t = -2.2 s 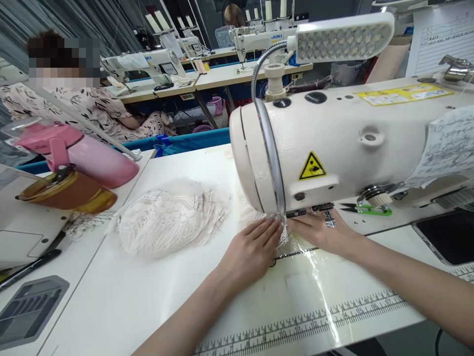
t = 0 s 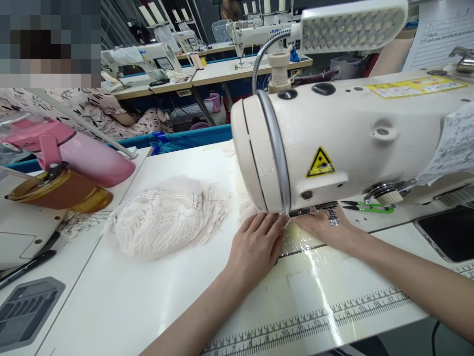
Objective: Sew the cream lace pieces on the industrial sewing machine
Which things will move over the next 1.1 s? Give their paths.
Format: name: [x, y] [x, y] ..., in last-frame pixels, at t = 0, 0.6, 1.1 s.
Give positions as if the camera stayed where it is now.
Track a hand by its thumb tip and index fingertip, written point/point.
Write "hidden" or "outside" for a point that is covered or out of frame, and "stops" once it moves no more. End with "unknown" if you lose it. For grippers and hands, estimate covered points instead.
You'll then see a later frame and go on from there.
right hand: [300, 215]/[289, 221] [295, 235]/[287, 219] [291, 233]/[285, 216]

